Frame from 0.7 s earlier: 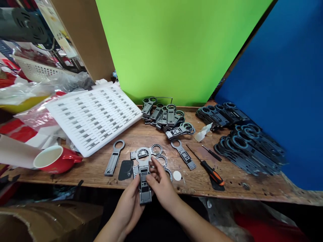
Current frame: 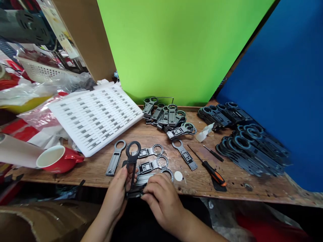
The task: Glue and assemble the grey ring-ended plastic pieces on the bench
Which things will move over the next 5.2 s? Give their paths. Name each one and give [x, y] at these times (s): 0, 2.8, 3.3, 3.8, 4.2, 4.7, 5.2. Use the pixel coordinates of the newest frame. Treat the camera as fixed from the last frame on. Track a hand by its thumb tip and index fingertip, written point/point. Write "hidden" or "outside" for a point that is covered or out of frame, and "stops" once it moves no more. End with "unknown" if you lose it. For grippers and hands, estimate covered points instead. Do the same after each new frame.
grey ring-ended plastic piece: [133, 171] [124, 167] [132, 163] [156, 174] [154, 173] [155, 180] [144, 176]
orange and black screwdriver: [208, 167] [167, 208] [210, 164] stops
left hand: [127, 167]/[133, 165] [134, 172]/[126, 169] [136, 163]/[132, 159] [148, 169]/[150, 165] [147, 174]/[148, 171] [156, 175]/[157, 173] [143, 162]/[146, 166]
right hand: [144, 195]/[144, 196] [173, 209]/[183, 224] [215, 170]/[211, 162] [160, 185]/[159, 174] [160, 187]/[160, 184] [157, 187]/[160, 185] [154, 212]/[154, 199]

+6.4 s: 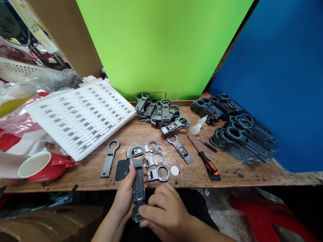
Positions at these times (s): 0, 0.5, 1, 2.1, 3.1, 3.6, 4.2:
grey ring-ended plastic piece: [139, 183] [149, 181] [149, 178] [152, 180] [152, 181] stops
left hand: [137, 166]/[144, 162] [155, 181]/[155, 167] [155, 180]/[155, 166] [156, 186]/[150, 166] [156, 187]/[153, 168] [158, 186]/[154, 168] [159, 184]/[158, 168]
right hand: [140, 225]/[140, 214] [151, 174]/[155, 167] [154, 169]/[152, 169] [155, 179]/[155, 180] [154, 179]/[155, 180] [155, 177]/[156, 181] [151, 171]/[152, 171]

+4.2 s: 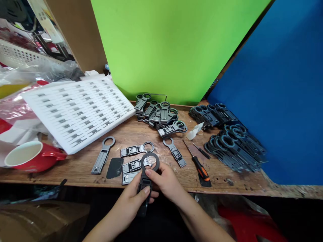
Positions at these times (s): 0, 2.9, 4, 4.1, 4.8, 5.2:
grey ring-ended plastic piece: [103, 155] [103, 155] [115, 164] [120, 164] [132, 139] [136, 140]
right hand: [145, 171]/[145, 171] [164, 162]/[160, 162] [128, 190]/[129, 189] [129, 191]/[129, 189] [166, 157]/[164, 157] [166, 156]/[163, 157]

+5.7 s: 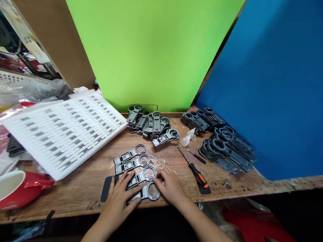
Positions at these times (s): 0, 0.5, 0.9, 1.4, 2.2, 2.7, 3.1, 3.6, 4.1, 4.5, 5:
small white glue bottle: [186, 141] [186, 141] [190, 144] [160, 177] [156, 177] [154, 176] [154, 176] [154, 175] [155, 172] [157, 170] [162, 169]
right hand: [155, 178]/[157, 177] [195, 147]/[191, 146] [192, 138]/[187, 142] [155, 173]/[159, 173] [148, 175]/[150, 179] [146, 173]/[146, 177] [146, 173]/[146, 176] [147, 172]/[146, 176] [148, 168]/[148, 173] [150, 165]/[151, 170] [157, 164]/[158, 171]

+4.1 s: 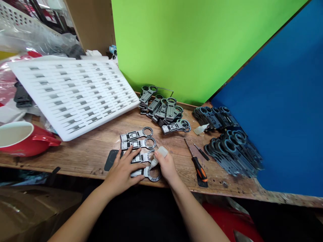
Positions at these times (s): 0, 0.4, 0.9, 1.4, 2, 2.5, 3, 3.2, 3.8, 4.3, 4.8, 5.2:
small white glue bottle: [159, 156] [162, 154] [168, 155] [173, 158] [175, 167] [179, 162] [163, 149] [162, 148] [159, 145] [161, 142] [168, 142] [171, 145]
right hand: [155, 151]/[153, 155] [158, 149]/[157, 153] [165, 149]/[164, 156] [170, 153]/[168, 160] [171, 161]/[169, 165] [177, 156]/[176, 163] [161, 144]/[159, 149] [159, 144]/[158, 150] [156, 141]/[155, 147] [159, 137]/[159, 143] [165, 138]/[165, 142] [168, 141]/[167, 147]

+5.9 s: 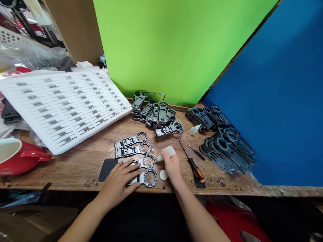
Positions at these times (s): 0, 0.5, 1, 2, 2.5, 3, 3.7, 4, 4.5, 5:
grey ring-ended plastic piece: [131, 141] [131, 141] [131, 141] [131, 141] [131, 141] [131, 141] [131, 141] [131, 141] [130, 136] [131, 159]
small white glue bottle: [167, 154] [157, 141] [150, 141] [153, 136] [157, 136] [161, 138] [161, 144] [167, 144] [171, 143] [166, 147]
left hand: [138, 184]/[143, 171] [136, 150]/[135, 145] [136, 151]/[136, 146] [135, 152]/[137, 147] [135, 152]/[137, 147] [135, 152]/[137, 147] [136, 152]/[137, 147] [136, 151]/[137, 146] [132, 137]/[129, 133] [134, 161]/[133, 154]
right hand: [163, 149]/[164, 155] [155, 138]/[156, 142] [146, 139]/[147, 142] [149, 133]/[150, 137] [153, 133]/[153, 135] [157, 135]/[157, 136] [156, 142]/[157, 145] [167, 138]/[166, 144] [171, 138]/[170, 143] [165, 143]/[162, 147]

